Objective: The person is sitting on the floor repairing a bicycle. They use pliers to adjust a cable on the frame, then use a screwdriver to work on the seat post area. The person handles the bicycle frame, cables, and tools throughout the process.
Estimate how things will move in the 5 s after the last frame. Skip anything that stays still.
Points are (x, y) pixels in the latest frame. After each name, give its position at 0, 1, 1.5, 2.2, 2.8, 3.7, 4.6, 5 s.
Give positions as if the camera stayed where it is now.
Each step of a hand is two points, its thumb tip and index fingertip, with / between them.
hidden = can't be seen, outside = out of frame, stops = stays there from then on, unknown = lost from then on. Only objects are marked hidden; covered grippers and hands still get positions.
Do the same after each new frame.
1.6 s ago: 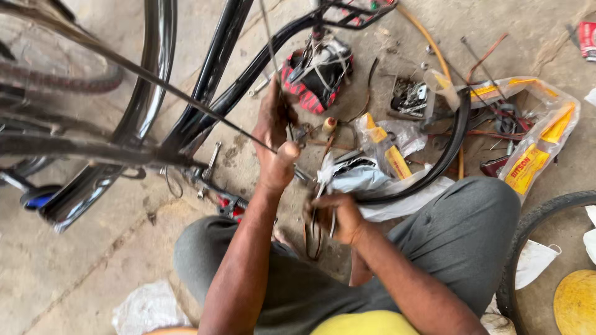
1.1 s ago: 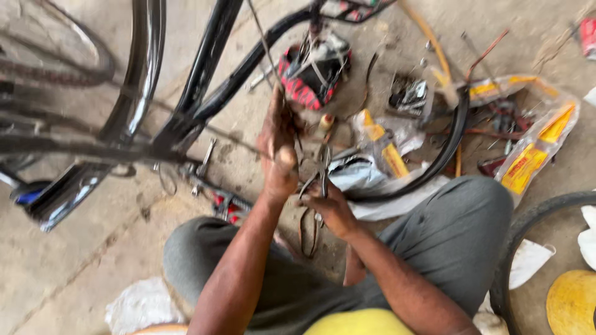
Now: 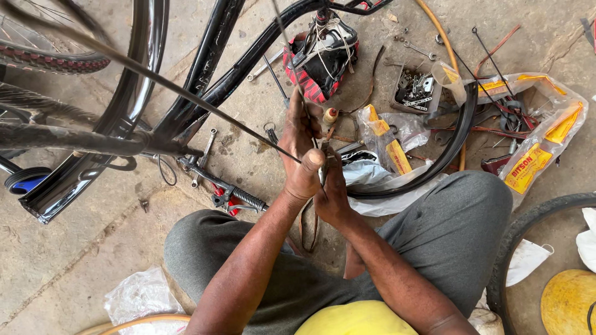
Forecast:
metal pliers: (322, 169) (342, 160) (317, 165) (322, 176) (356, 160) (326, 172) (321, 174) (315, 176)
V-shaped wire mudguard stay: (296, 160) (288, 151) (286, 156) (294, 163) (293, 164) (298, 164) (310, 162) (287, 136)
left hand: (318, 155)/(296, 89) (273, 138)/(266, 69) (261, 132)/(264, 68) (267, 141)/(277, 76) (273, 143)/(275, 81) (290, 155)/(293, 84) (285, 166)/(292, 91) (312, 133)/(279, 86)
right hand: (318, 178)/(325, 150) (312, 192)/(304, 184) (311, 203)/(307, 169) (320, 199)/(328, 155) (326, 191)/(328, 188) (321, 191)/(336, 145) (316, 191)/(327, 149) (300, 203)/(295, 166)

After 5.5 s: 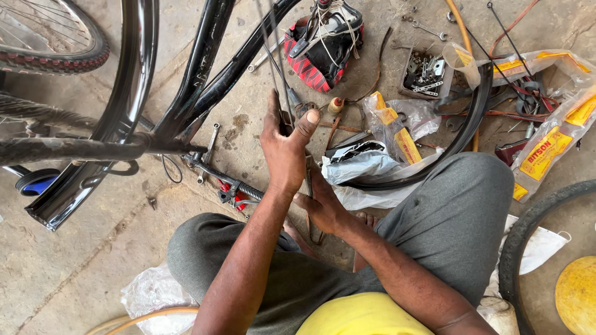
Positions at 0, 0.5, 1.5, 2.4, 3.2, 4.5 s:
metal pliers: (309, 177) (316, 178) (314, 181) (317, 205) (315, 210) (315, 210)
V-shaped wire mudguard stay: (289, 119) (296, 124) (290, 126) (291, 105) (352, 133) (364, 133)
curved black mudguard: (451, 152) (451, 152) (451, 152) (451, 152) (451, 152) (434, 160)
left hand: (316, 114)/(271, 88) (323, 121)/(286, 97) (314, 126)/(290, 106) (307, 145)/(298, 104) (323, 166)/(319, 154) (296, 146)/(287, 155)
right hand: (293, 195)/(302, 153) (307, 205)/(309, 152) (315, 195)/(313, 155) (310, 194)/(318, 175) (355, 143)/(360, 139) (299, 210)/(299, 205)

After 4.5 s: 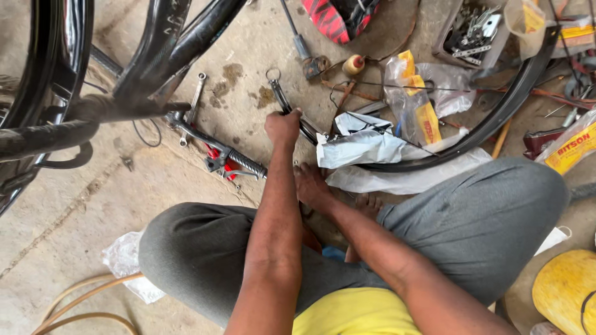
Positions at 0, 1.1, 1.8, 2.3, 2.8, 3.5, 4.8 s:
V-shaped wire mudguard stay: (382, 107) (382, 107) (398, 84) (403, 85) (432, 144) (379, 141) (356, 162)
curved black mudguard: (466, 145) (468, 144) (375, 169) (361, 170) (370, 195) (364, 204) (404, 220)
left hand: (298, 108)/(287, 117) (294, 115)/(285, 120) (282, 97)/(282, 97) (284, 95)/(281, 90) (288, 94)/(281, 85) (291, 94)/(285, 83) (283, 110)/(282, 105)
right hand: (297, 181)/(298, 175) (297, 180)/(294, 176) (401, 96)/(406, 85) (402, 95)/(404, 90) (409, 131)/(402, 139) (394, 164)/(381, 143) (362, 160)/(358, 163)

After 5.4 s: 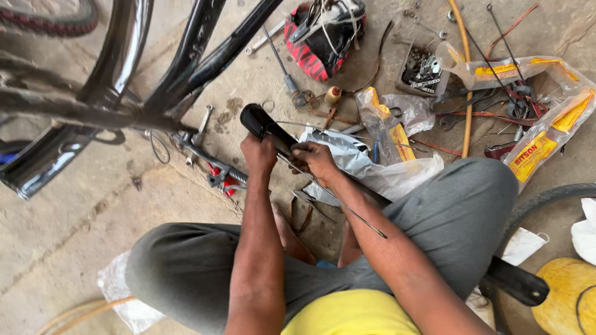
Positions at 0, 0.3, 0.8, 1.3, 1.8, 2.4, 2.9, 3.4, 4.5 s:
curved black mudguard: (372, 195) (363, 193) (358, 188) (358, 188) (360, 188) (359, 188) stops
left hand: (266, 135)/(267, 137) (269, 138)/(270, 139) (273, 139)/(278, 142) (278, 138)/(278, 143) (279, 136)/(275, 143) (278, 139)/(276, 145) (280, 136)/(274, 141) (278, 141)/(275, 146) (276, 140)/(271, 146)
right hand: (296, 150)/(293, 148) (285, 142)/(283, 140) (282, 137)/(282, 134) (286, 133)/(283, 132) (285, 137)/(282, 131) (286, 138)/(284, 128) (286, 136)/(285, 130) (302, 146)/(292, 135) (298, 147)/(290, 135)

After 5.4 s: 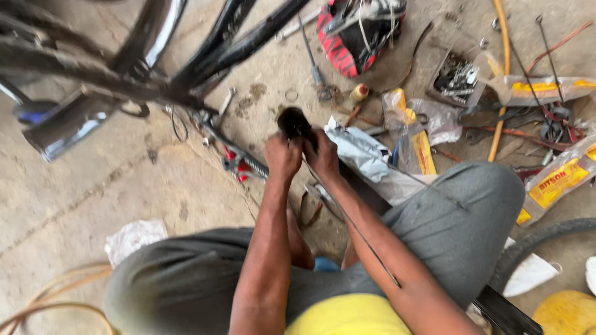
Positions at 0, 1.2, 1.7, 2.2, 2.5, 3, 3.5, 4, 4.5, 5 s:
metal pliers: (316, 194) (316, 194) (316, 194) (316, 194) (316, 194) (316, 194) (316, 194) (316, 202) (370, 190) (333, 137)
V-shaped wire mudguard stay: (324, 186) (325, 187) (325, 188) (327, 188) (326, 189) (330, 183) (334, 182) (336, 164) (340, 171) (332, 179)
curved black mudguard: (373, 199) (376, 197) (377, 199) (377, 200) (378, 203) (384, 198) (394, 193) (393, 192) (364, 182) (359, 173)
left hand: (299, 135)/(293, 139) (298, 122)/(299, 139) (299, 124)/(298, 141) (297, 123)/(296, 139) (297, 125)/(294, 139) (301, 121)/(296, 131) (302, 112)/(299, 111) (293, 96)/(285, 107) (292, 102)/(286, 99) (293, 120)/(292, 107)
right hand: (307, 138)/(311, 130) (307, 136)/(312, 132) (309, 136)/(312, 135) (304, 138)/(308, 140) (321, 131)/(321, 129) (318, 122)/(317, 121) (326, 145)/(329, 144) (319, 204)/(322, 190) (371, 194)/(367, 188) (328, 149)/(326, 140)

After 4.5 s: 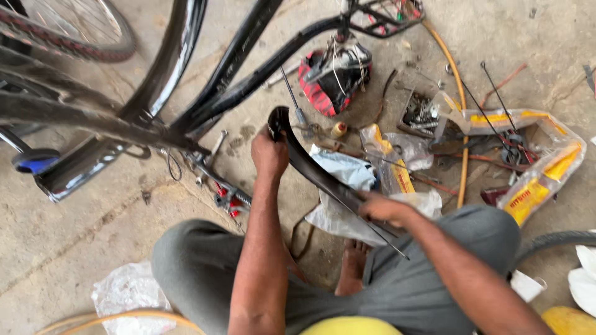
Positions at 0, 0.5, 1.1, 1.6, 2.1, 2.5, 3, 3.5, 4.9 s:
metal pliers: (359, 205) (322, 157) (319, 162) (324, 157) (324, 162) (326, 163) (327, 161) (326, 159) (329, 166)
V-shaped wire mudguard stay: (330, 191) (323, 199) (331, 200) (337, 203) (338, 205) (338, 204) (337, 205) (334, 202) (335, 209)
curved black mudguard: (352, 200) (347, 193) (358, 193) (384, 207) (370, 203) (375, 203) (371, 201) (384, 206) (385, 212)
left hand: (283, 132)/(277, 130) (284, 148)/(282, 137) (295, 147)/(297, 134) (300, 147)/(299, 136) (301, 147)/(302, 132) (303, 146)/(302, 135) stops
right hand: (360, 213)/(355, 207) (317, 172)/(315, 164) (330, 183)/(326, 181) (334, 179)/(338, 149) (333, 183)/(334, 158) (332, 181)/(336, 158) (327, 180)/(332, 163) (340, 183)/(344, 156) (329, 187)/(342, 162)

